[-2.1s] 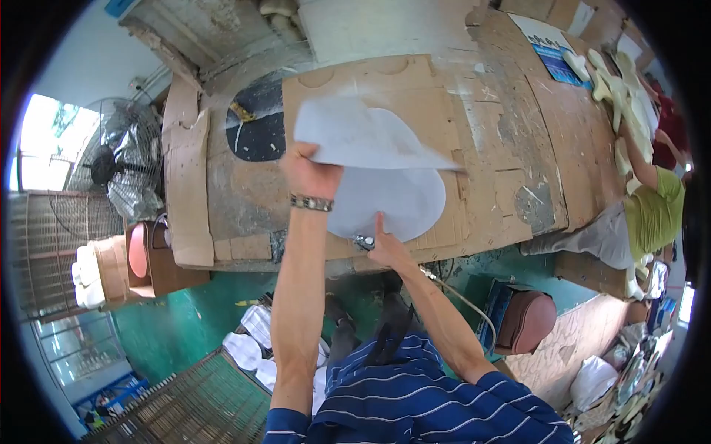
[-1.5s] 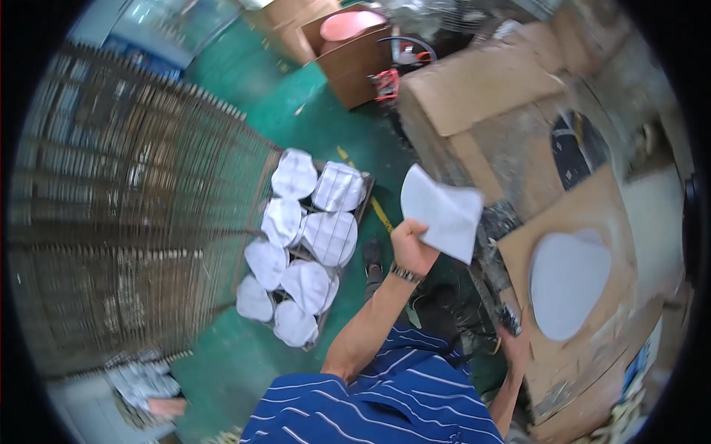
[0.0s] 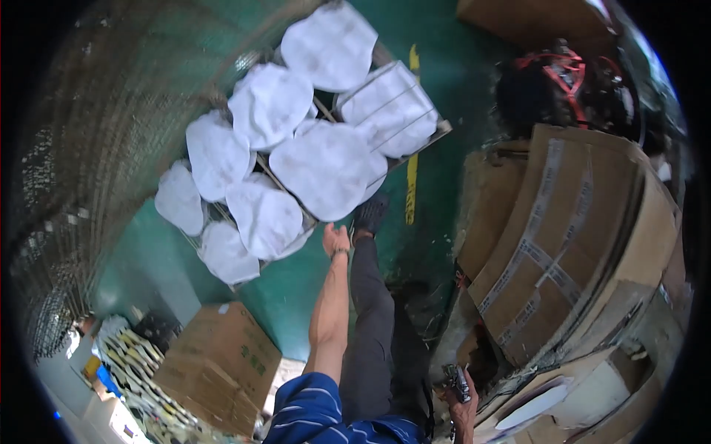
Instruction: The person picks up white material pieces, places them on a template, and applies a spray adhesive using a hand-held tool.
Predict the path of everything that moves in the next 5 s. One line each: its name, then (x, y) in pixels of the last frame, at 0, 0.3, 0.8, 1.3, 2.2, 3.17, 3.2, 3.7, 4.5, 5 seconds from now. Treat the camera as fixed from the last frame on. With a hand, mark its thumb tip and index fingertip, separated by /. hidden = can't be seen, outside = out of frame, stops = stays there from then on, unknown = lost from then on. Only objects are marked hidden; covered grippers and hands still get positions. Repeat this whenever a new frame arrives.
metal spray gun: (457, 383) (470, 426) outside outside outside outside outside outside outside outside
left hand: (343, 226)/(332, 224) (373, 262)/(371, 255) (430, 303)/(426, 294) (453, 312)/(450, 300) (462, 311)/(460, 300) (456, 310)/(454, 301) (458, 311)/(456, 301) (452, 310)/(450, 299) (465, 319)/(463, 310) (535, 362)/(541, 358)
right hand: (451, 392)/(465, 372) (462, 431)/(475, 415) outside outside outside outside outside outside outside outside

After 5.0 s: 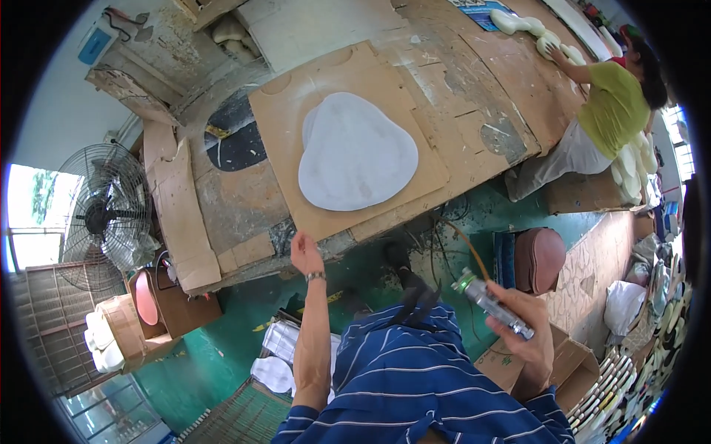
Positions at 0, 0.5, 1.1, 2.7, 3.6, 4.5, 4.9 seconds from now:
metal spray gun: (493, 305) (522, 300) (395, 231) (355, 297) (332, 306) (353, 288) (394, 268)
white fabric piece: (357, 154) (358, 152) (361, 113) (266, 347) (278, 343) stops
wire rack tray: hidden hidden hidden (284, 427) outside (288, 367) (288, 367)
left hand: (308, 237)/(304, 230) (318, 201)/(309, 195) (327, 136)/(324, 121) (290, 365)/(292, 367) (286, 435)/(282, 441) (329, 357)/(326, 352) (346, 345)/(349, 339)
right hand: (490, 322)/(492, 283) (514, 315)/(522, 279) (399, 245)/(394, 202) (358, 309)/(352, 286) (337, 311)/(329, 304) (359, 295)/(346, 279) (402, 282)/(390, 252)

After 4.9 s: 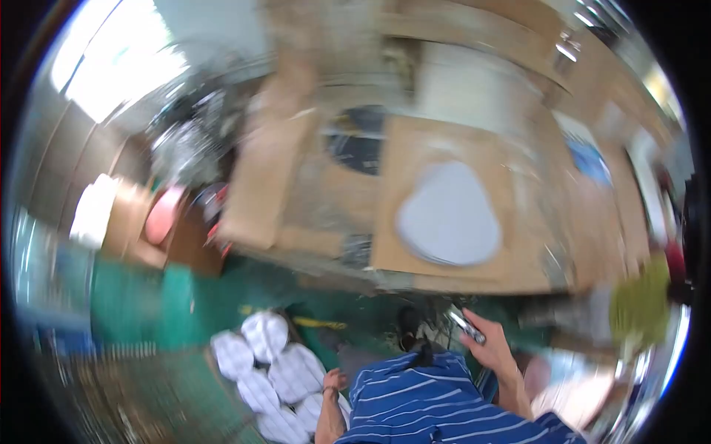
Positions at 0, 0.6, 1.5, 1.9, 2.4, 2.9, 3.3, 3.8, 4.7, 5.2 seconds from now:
metal spray gun: (465, 325) (530, 360) (535, 342) (533, 346) (539, 359) (533, 375) (535, 373) (518, 370) (513, 355) (528, 361)
white fabric piece: (450, 216) (450, 216) (461, 220) (461, 225) (468, 225) stops
left hand: (339, 367)/(343, 364) (347, 314)/(347, 305) (414, 215)/(401, 205) (408, 219)/(397, 212) (386, 256)/(378, 246) (336, 329)/(334, 330) (339, 329)/(337, 331) (342, 326)/(340, 326) (336, 317)/(335, 318) (343, 319)/(342, 320)
right hand: (465, 339)/(470, 312) (524, 371)/(540, 340) (524, 353)/(543, 323) (523, 356)/(542, 325) (530, 370)/(550, 337) (525, 386)/(543, 352) (526, 387)/(544, 355) (509, 384)/(528, 346) (507, 380)/(531, 337) (515, 372)/(539, 339)

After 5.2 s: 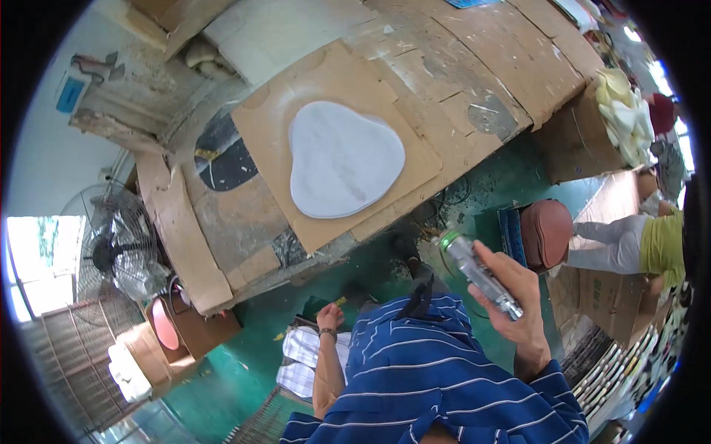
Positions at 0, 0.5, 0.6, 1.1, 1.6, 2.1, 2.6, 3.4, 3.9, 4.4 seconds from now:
metal spray gun: (480, 275) (481, 291) (490, 299) (440, 274) (493, 285) (478, 278) (461, 243) (380, 255) (328, 331) (322, 338)
white fabric piece: (344, 160) (344, 160) (344, 160) (344, 160) (344, 160) (340, 159) (339, 131) (265, 312) (326, 365) (285, 365)
left hand: (334, 303)/(335, 303) (332, 298)/(331, 295) (329, 279)/(327, 274) (331, 266)/(331, 262) (313, 234)/(304, 230) (310, 212)/(302, 207) (294, 156)/(293, 140) (277, 333)/(269, 332) (322, 381)/(317, 379) (290, 389)/(285, 385)
right hand: (475, 293)/(476, 244) (493, 305)/(479, 265) (495, 310)/(483, 267) (452, 302)/(455, 247) (489, 301)/(493, 259) (490, 299)/(478, 246) (457, 264)/(453, 219) (388, 266)/(368, 251) (334, 336)/(323, 326) (326, 344)/(322, 334)

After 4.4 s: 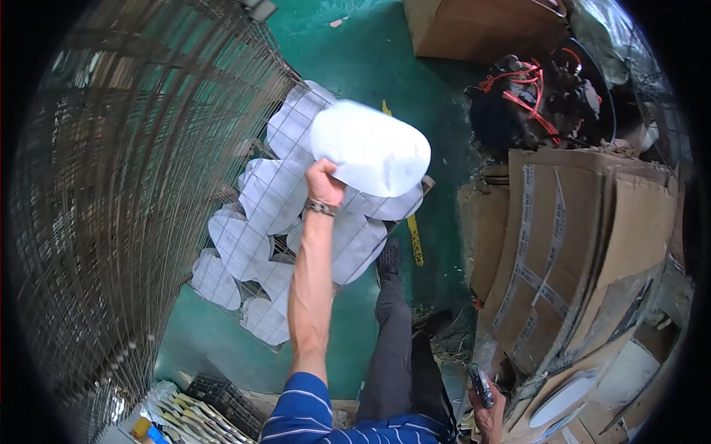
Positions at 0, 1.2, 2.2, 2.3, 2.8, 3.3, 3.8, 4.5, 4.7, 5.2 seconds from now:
metal spray gun: (481, 386) outside outside outside outside outside outside outside outside outside
white fabric piece: (370, 148) (332, 155) stops
left hand: (334, 166)/(341, 154) (388, 297)/(387, 297) (482, 353)/(482, 343) (482, 359)/(482, 350) (469, 379)/(469, 373) (441, 347)/(437, 341) (460, 357)/(459, 349) (453, 359)/(451, 348) (450, 359)/(448, 349) (460, 361)/(457, 352)
right hand: (474, 394)/(481, 376) outside outside outside outside outside outside outside outside outside

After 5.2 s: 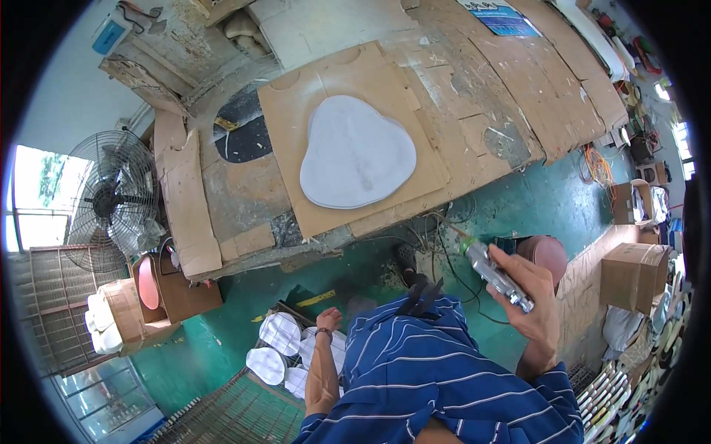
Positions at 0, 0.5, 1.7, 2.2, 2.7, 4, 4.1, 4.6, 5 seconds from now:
metal spray gun: (497, 275) (498, 280) (526, 285) (509, 279) (492, 276) (286, 349) (284, 349) (291, 349) (327, 342)
white fabric piece: (355, 154) (355, 154) (364, 153) (360, 145) (251, 81) (275, 380) (276, 384) (289, 391) (289, 391)
left hand: (337, 309)/(336, 307) (341, 311)/(340, 307) (325, 201)/(314, 194) (324, 181)/(327, 176) (234, 105)/(226, 94) (283, 388)/(282, 386) (285, 392)/(285, 392) (326, 355)/(330, 358) (324, 337)/(324, 332)
right hand: (499, 288)/(498, 245) (497, 296)/(497, 247) (521, 298)/(531, 259) (502, 295)/(509, 252) (486, 290)/(487, 255) (291, 357)/(284, 344) (288, 356)/(283, 343) (295, 355)/(289, 343) (334, 350)/(318, 332)

